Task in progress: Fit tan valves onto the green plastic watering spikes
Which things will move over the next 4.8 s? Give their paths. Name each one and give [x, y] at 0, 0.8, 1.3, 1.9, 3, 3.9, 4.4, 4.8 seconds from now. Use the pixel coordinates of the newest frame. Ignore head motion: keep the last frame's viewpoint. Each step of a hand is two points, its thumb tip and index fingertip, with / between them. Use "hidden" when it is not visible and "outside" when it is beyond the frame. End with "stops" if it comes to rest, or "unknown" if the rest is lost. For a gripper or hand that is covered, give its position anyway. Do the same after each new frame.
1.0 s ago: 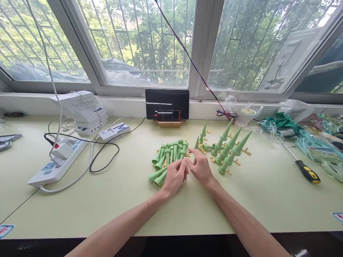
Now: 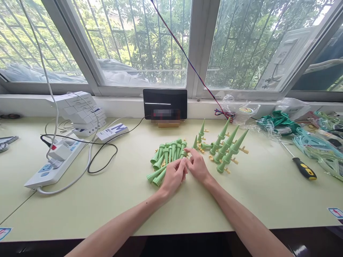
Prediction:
green plastic watering spike: [183, 152] [186, 151] [187, 153] [182, 154] [184, 161] stops
left hand: [186, 159]/[186, 173] [180, 155]/[180, 164] [184, 156]/[183, 157] [185, 157]/[180, 147] [185, 156]/[181, 151] [186, 157]/[183, 152] [186, 157]/[183, 153] [187, 158]/[184, 154]
right hand: [187, 158]/[183, 150] [193, 151]/[190, 144] [192, 152]/[186, 147] [194, 150]/[190, 146] [201, 153]/[197, 152] [200, 156]/[197, 156] [200, 156]/[199, 157] [201, 156]/[200, 157]

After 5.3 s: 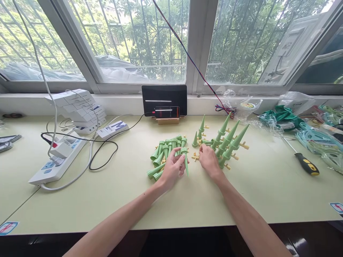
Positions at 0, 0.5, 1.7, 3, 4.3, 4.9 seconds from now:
small tan valve: [201, 148] [197, 146] [186, 152] stops
left hand: [187, 154]/[184, 151] [185, 153]/[182, 148] [185, 153]/[183, 147] [188, 156]/[185, 149] [184, 152]/[184, 148] [181, 150]/[179, 149]
right hand: [202, 152]/[199, 152] [197, 146]/[196, 146] [186, 150]/[188, 151] [186, 150]/[191, 149] [186, 150]/[188, 151] [187, 148]/[189, 158]

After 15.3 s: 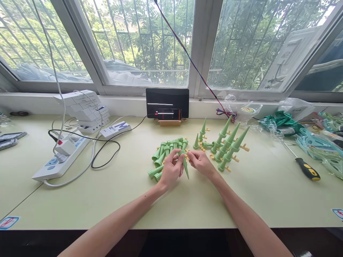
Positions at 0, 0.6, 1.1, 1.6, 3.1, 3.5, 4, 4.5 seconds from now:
green plastic watering spike: [184, 163] [185, 163] [184, 163] [185, 163] [185, 163] [185, 163] [184, 162] [189, 176]
small tan valve: [186, 153] [187, 153] [186, 153] [186, 153] [186, 153] [186, 153] [188, 151] [201, 144]
left hand: [185, 155]/[183, 155] [185, 154]/[183, 154] [185, 153]/[184, 154] [184, 153]/[184, 154] [185, 154]/[183, 154] [186, 154]/[184, 154] [184, 152]/[181, 152] [193, 164]/[192, 165]
right hand: [187, 152]/[194, 162] [187, 152]/[194, 162] [187, 152]/[193, 163] [187, 153]/[193, 162] [187, 153]/[193, 162] [187, 153]/[193, 163] [190, 148]/[192, 159] [200, 141]/[199, 150]

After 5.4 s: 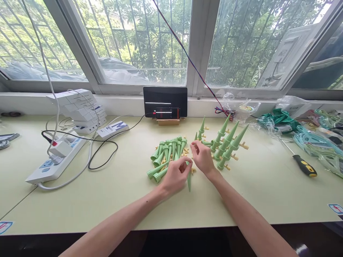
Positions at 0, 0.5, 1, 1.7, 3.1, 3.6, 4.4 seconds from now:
small tan valve: [192, 145] hidden hidden [179, 129] [189, 155] [189, 156] [196, 151]
left hand: [192, 164]/[193, 167] [192, 167]/[189, 174] [192, 168]/[188, 176] [191, 165]/[187, 173] [190, 159]/[188, 161] [190, 159]/[188, 163] [190, 166]/[191, 167]
right hand: [191, 144]/[190, 147] [184, 132]/[180, 134] unknown

